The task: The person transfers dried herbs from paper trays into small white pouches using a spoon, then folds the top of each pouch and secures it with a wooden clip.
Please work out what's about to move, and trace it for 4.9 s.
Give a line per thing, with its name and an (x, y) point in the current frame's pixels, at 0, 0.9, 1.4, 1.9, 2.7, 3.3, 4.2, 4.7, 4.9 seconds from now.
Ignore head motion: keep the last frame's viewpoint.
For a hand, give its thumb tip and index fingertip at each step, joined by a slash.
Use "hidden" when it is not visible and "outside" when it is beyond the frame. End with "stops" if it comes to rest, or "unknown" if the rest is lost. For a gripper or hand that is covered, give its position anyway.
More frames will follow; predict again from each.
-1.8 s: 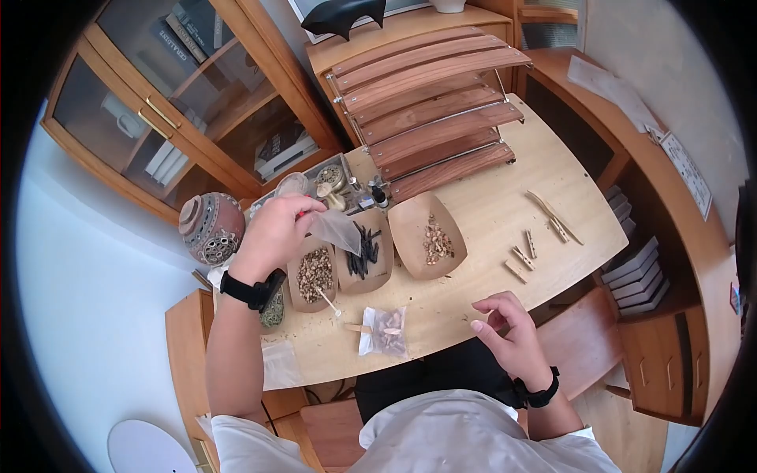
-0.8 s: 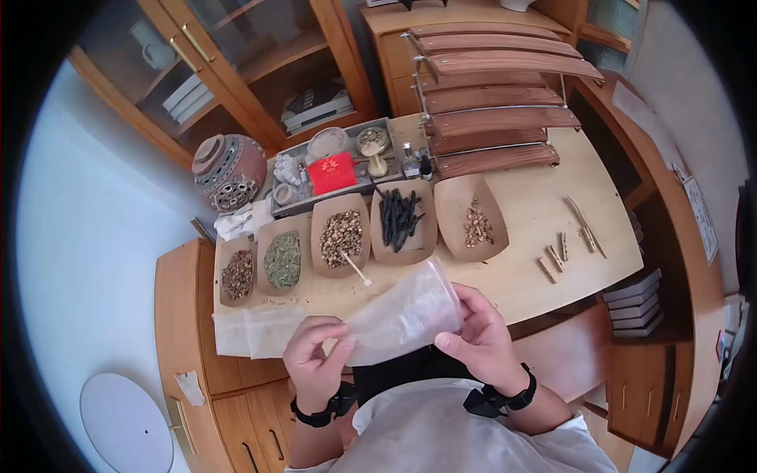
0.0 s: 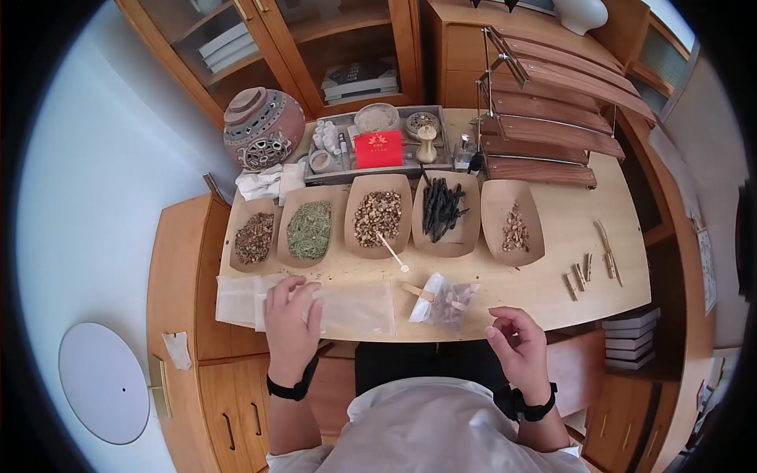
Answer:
white pouch: (445, 302) (474, 322) (468, 343) (444, 338) (457, 331) (495, 324) (509, 200) (515, 203) (522, 202)
wooden clip: (418, 292) (460, 301) (497, 323) (535, 303) (573, 279) stops
left hand: (315, 303)/(313, 284) (452, 331)/(447, 316) (463, 341)/(462, 333) (434, 319)/(438, 320) (460, 345)/(450, 311) (466, 350)/(467, 307) (513, 185)/(498, 165) (527, 166)/(516, 175) (540, 161)/(530, 164)
right hand: (486, 332)/(490, 314) (473, 334)/(497, 313) (483, 330)/(488, 304) (554, 283)/(560, 277) (493, 317)/(501, 306) (542, 313)/(551, 305) (583, 307)/(588, 303) (580, 311)/(583, 308) (581, 312)/(583, 309)

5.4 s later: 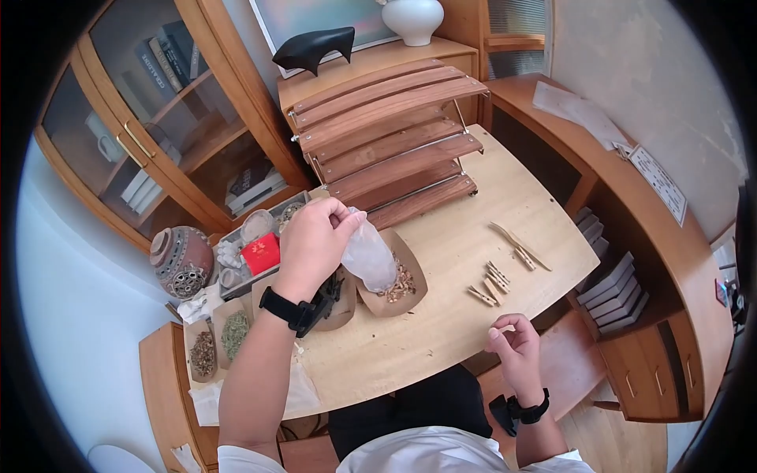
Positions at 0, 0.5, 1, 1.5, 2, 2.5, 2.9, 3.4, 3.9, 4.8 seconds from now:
white pouch: (368, 253) (367, 252) (362, 239) (351, 231) (388, 356) (401, 349) (406, 348) (410, 345) (411, 346) (357, 353)
left hand: (352, 216)/(343, 219) (356, 217)/(347, 216) (341, 197)/(334, 199) (303, 199)/(303, 203) (329, 351)/(321, 345) (388, 387)/(385, 364) (400, 397)/(398, 366) (402, 397)/(401, 365) (395, 387)/(399, 362) (239, 383)/(230, 377)
right hand: (490, 331)/(495, 326) (489, 333)/(494, 328) (475, 344)/(479, 337) (463, 348)/(468, 342) (446, 343)/(447, 306) (449, 328)/(460, 301) (449, 313)/(455, 292) (453, 297)/(465, 278) (466, 338)/(469, 311) (377, 372)/(369, 362)

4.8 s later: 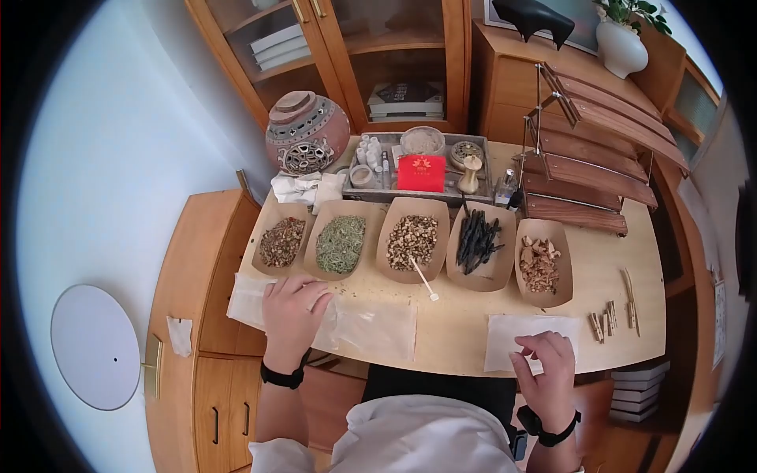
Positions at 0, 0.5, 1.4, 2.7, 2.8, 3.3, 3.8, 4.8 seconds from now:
clear zip bag with red line: (374, 329) (374, 329) (396, 328) (393, 324) (396, 324) (393, 318) (389, 316) (439, 333)
translucent bag: (300, 314) (300, 314) (300, 314) (300, 314) (300, 314) (300, 314) (300, 314) (358, 322)
left hand: (330, 299)/(323, 288) (348, 279)/(347, 279) (397, 294)/(398, 287) (386, 354)/(389, 333) (384, 349)/(393, 332) (395, 347)/(403, 328) (385, 345)/(388, 323) (397, 364)/(377, 321)
right hand: (515, 357)/(520, 344) (530, 317)/(538, 297) (525, 311)/(531, 299) (513, 342)/(519, 327) (513, 344)/(519, 329) (491, 350)/(495, 337) (493, 351)/(495, 347) (452, 376)/(459, 356)

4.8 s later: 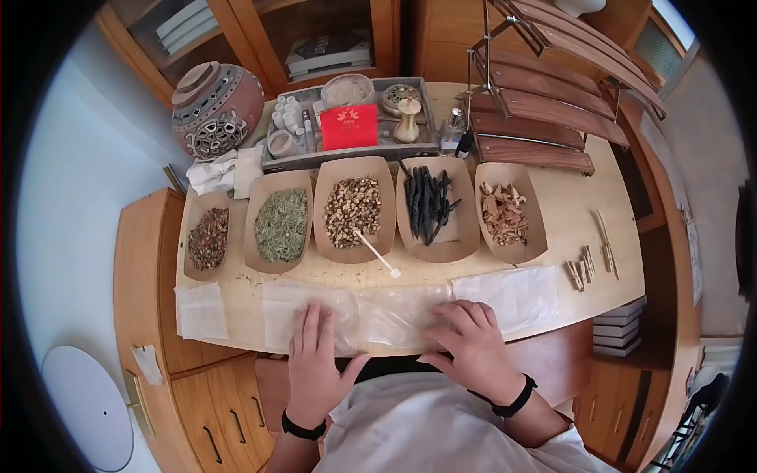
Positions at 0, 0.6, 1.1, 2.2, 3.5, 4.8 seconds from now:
clear zip bag with red line: (402, 316) (465, 303) (455, 309) (464, 304) stops
white pouch: (511, 299) (548, 305) (545, 324) stops
translucent bag: (307, 318) (362, 314) (363, 304) stops
small translucent pouch: (202, 311) (202, 311) (223, 321) (306, 340) (306, 339) (298, 352)
left hand: (364, 355)/(329, 311) (370, 342)/(339, 298) (269, 347)/(239, 329) (290, 349)/(287, 328) (322, 340)/(306, 343) (283, 366)/(275, 360)
right hand: (428, 358)/(430, 336) (489, 327)/(497, 315) (390, 365)/(382, 344) (344, 325)/(343, 317) (336, 336)/(329, 327) (329, 328)/(331, 323)

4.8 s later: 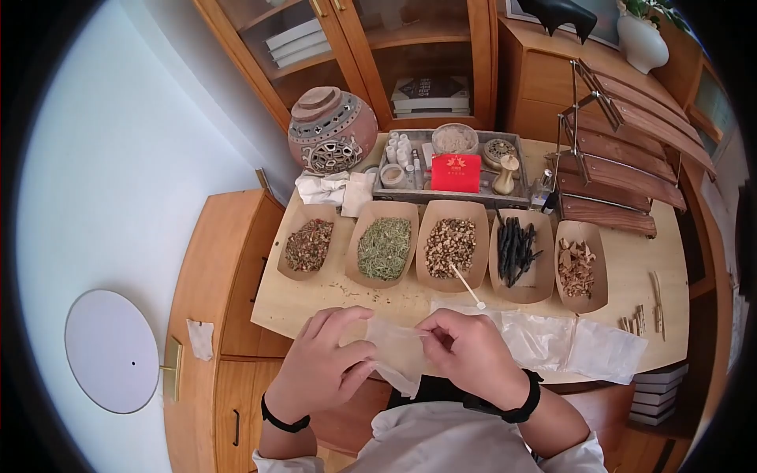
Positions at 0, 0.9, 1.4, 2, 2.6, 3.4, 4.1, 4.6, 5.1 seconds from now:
small pale spoon: (467, 286) (461, 280) (463, 276) (434, 226) (414, 217) (398, 238) (375, 240) (404, 223) (400, 235)
small translucent pouch: (394, 351) (336, 315) (341, 296) (343, 301) stops
left hand: (370, 364)/(366, 357) (322, 312)/(317, 310) (328, 296)/(319, 294) (329, 298)/(324, 295) (331, 305)/(326, 301) (339, 301)/(330, 296) (331, 299)/(324, 296) (324, 299)/(319, 294) (330, 299)/(326, 291)
right hand: (422, 338)/(424, 334) (478, 302)/(490, 287) (473, 290)/(482, 285) (465, 225)/(466, 224) (428, 205)/(432, 206) (410, 231)/(415, 232) (397, 228)/(397, 229) (418, 220)/(418, 218) (409, 230)/(412, 231)

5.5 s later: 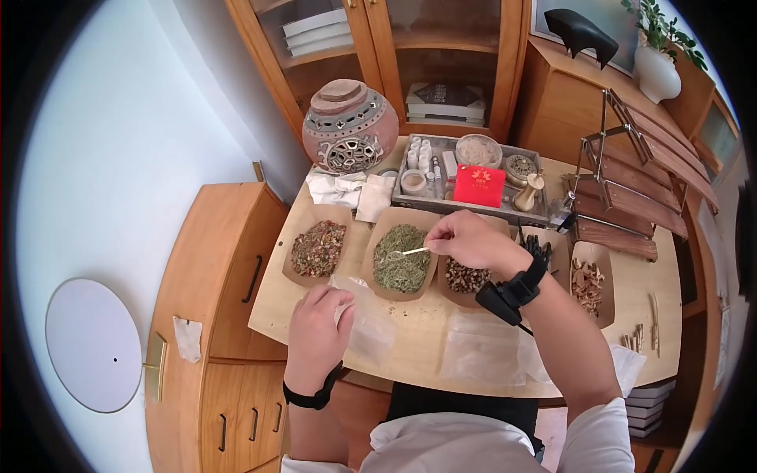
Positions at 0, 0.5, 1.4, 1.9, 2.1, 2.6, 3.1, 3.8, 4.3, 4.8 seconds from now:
small pale spoon: (415, 251) (386, 287) (444, 227) (428, 251) (428, 250) (428, 244) (381, 275) (432, 226) (415, 245) (413, 243)
left hand: (351, 311)/(348, 301) (353, 325)/(347, 319) (333, 318)/(331, 313) (343, 309)/(341, 306) (347, 307)/(344, 303) (351, 299)/(349, 296) stops
right hand: (428, 248)/(430, 247) (407, 282)/(403, 277) (467, 219)/(461, 216) (436, 246)/(437, 247) (436, 245)/(438, 245) (439, 241)/(440, 242) (406, 270)/(402, 268) (450, 223)/(446, 220) (426, 243)/(427, 239) (425, 242)/(427, 242)

